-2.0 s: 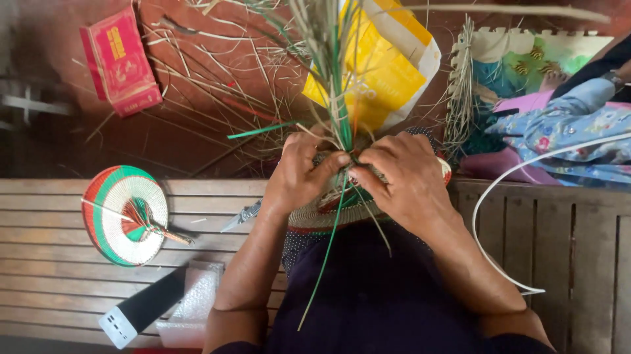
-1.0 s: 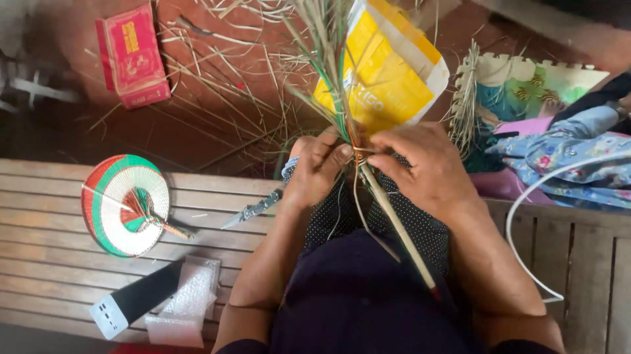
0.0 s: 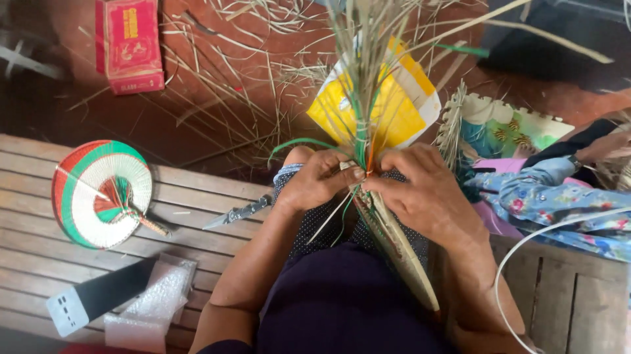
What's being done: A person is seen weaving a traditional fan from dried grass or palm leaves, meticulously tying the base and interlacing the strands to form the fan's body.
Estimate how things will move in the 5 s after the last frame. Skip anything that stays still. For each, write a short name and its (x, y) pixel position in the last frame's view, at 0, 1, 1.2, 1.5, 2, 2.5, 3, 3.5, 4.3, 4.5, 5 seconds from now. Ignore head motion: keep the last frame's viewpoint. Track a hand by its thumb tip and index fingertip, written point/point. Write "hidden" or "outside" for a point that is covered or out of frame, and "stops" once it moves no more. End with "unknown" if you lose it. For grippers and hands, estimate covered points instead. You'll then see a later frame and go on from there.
unfinished woven fan with long loose strands: (367, 184) (368, 185) (370, 185) (359, 150) (353, 172) (345, 172) (346, 166) (346, 166) (349, 170) (347, 170) (353, 172)
left hand: (365, 176)/(364, 182) (368, 170)/(365, 175) (370, 172)/(372, 165) (351, 135)/(357, 132) (354, 156)/(366, 150) (345, 158)/(361, 144) (347, 152)/(351, 156) (339, 153)/(349, 156) (346, 159)/(345, 166) (344, 160)/(344, 164) (347, 161)/(346, 168)
right hand: (377, 183)/(361, 181) (379, 184)/(363, 182) (379, 159)/(363, 154) (365, 157)/(367, 146) (382, 190)/(371, 177) (373, 129)/(377, 139) (355, 148)/(347, 147) (352, 152)/(346, 149) (353, 174)/(338, 165) (357, 174)/(342, 158) (359, 156)/(348, 150)

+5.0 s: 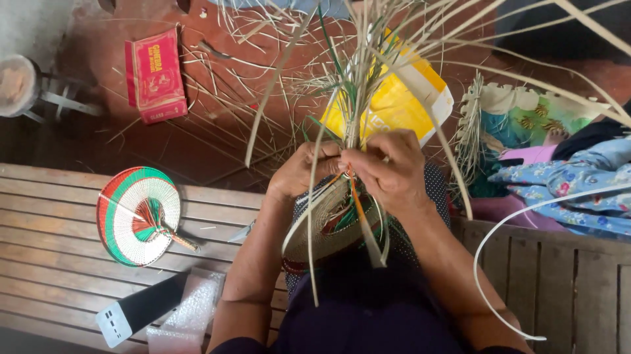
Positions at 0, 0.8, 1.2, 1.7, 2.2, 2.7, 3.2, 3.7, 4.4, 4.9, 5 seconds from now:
unfinished woven fan with long loose strands: (349, 175) (347, 173) (350, 176) (351, 180) (358, 187) (352, 180) (359, 182) (357, 180) (356, 179) (361, 182) (361, 181)
left hand: (343, 165)/(343, 172) (342, 161)/(338, 171) (344, 161)/(340, 164) (347, 163)/(348, 167) (348, 168)/(361, 161) (349, 160)/(352, 163) (359, 166)/(360, 170) (354, 162)/(355, 168) (354, 161)/(354, 167) (361, 166)/(349, 171) (361, 164)/(349, 170)
right hand: (353, 159)/(341, 154) (334, 183)/(324, 175) (392, 166)/(373, 151) (366, 168)/(360, 143) (364, 127)/(373, 127) (355, 177)/(358, 159) (355, 150)/(348, 151) (363, 146)/(353, 144) (358, 177)/(346, 174) (361, 144)/(350, 144) (362, 146)/(353, 142)

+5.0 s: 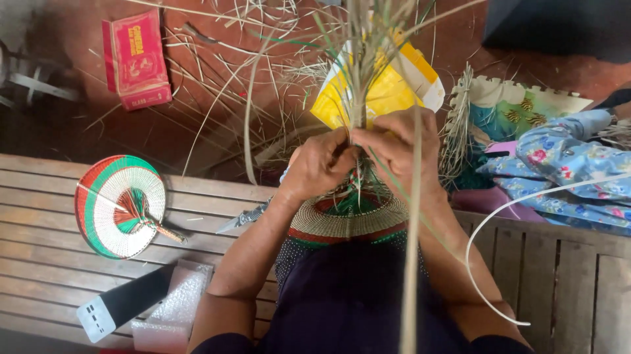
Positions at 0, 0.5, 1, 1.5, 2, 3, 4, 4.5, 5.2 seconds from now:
unfinished woven fan with long loose strands: (359, 172) (356, 169) (358, 170) (356, 174) (358, 176) (370, 188) (370, 173) (362, 182) (365, 175)
left hand: (359, 154)/(346, 160) (353, 149)/(352, 154) (355, 156)/(355, 161) (352, 158)/(358, 163) (352, 165)/(363, 133) (362, 180)/(373, 173) (361, 161)/(359, 163) (363, 164)/(353, 171) (364, 156)/(366, 164)
right hand: (362, 136)/(352, 131) (388, 203)/(383, 179) (369, 164)/(364, 141) (385, 157)/(376, 152) (379, 150)/(371, 148) (376, 114)/(378, 109) (374, 160)/(372, 159) (367, 194)/(364, 192) (363, 165)/(366, 156)

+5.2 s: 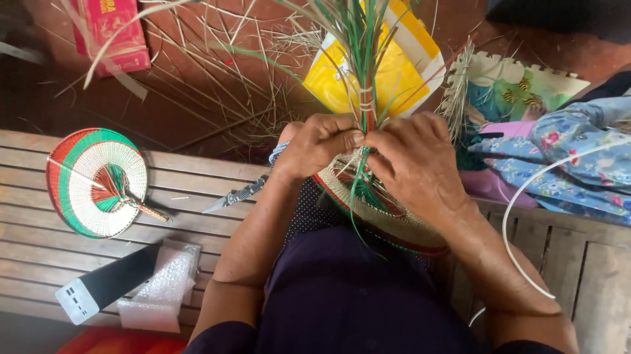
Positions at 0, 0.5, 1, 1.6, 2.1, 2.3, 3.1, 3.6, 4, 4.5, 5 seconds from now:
unfinished woven fan with long loose strands: (365, 157) (370, 158) (370, 159) (370, 158) (370, 160) (368, 160) (369, 163) (371, 158) (354, 125) (342, 125) (357, 129)
left hand: (363, 138)/(365, 146) (371, 142)/(362, 146) (368, 137)/(359, 152) (367, 137)/(358, 151) (369, 139)/(360, 151) (370, 139)/(359, 151) (375, 142)/(362, 153) (372, 137)/(368, 136) (339, 103)/(343, 104) (335, 110)/(345, 102) (348, 136)/(359, 118)
right hand: (363, 147)/(367, 138) (371, 123)/(372, 125) (392, 124)/(375, 112) (400, 125)/(382, 114) (387, 115)/(385, 119) (374, 139)/(370, 131) (380, 168)/(352, 167) (378, 134)/(363, 131) (357, 103)/(345, 93) (356, 120)/(356, 118) (369, 115)/(373, 122)

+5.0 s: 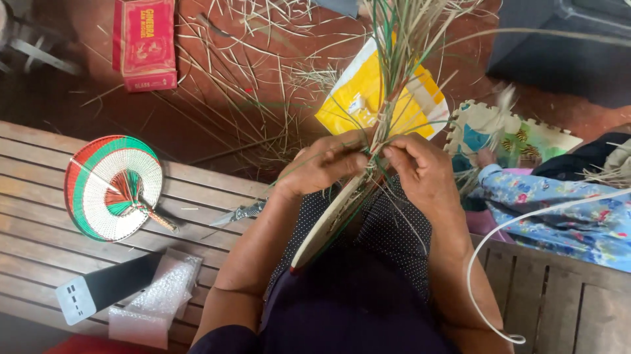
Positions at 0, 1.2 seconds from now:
right hand: (384, 149)/(387, 155) (395, 151)/(387, 134)

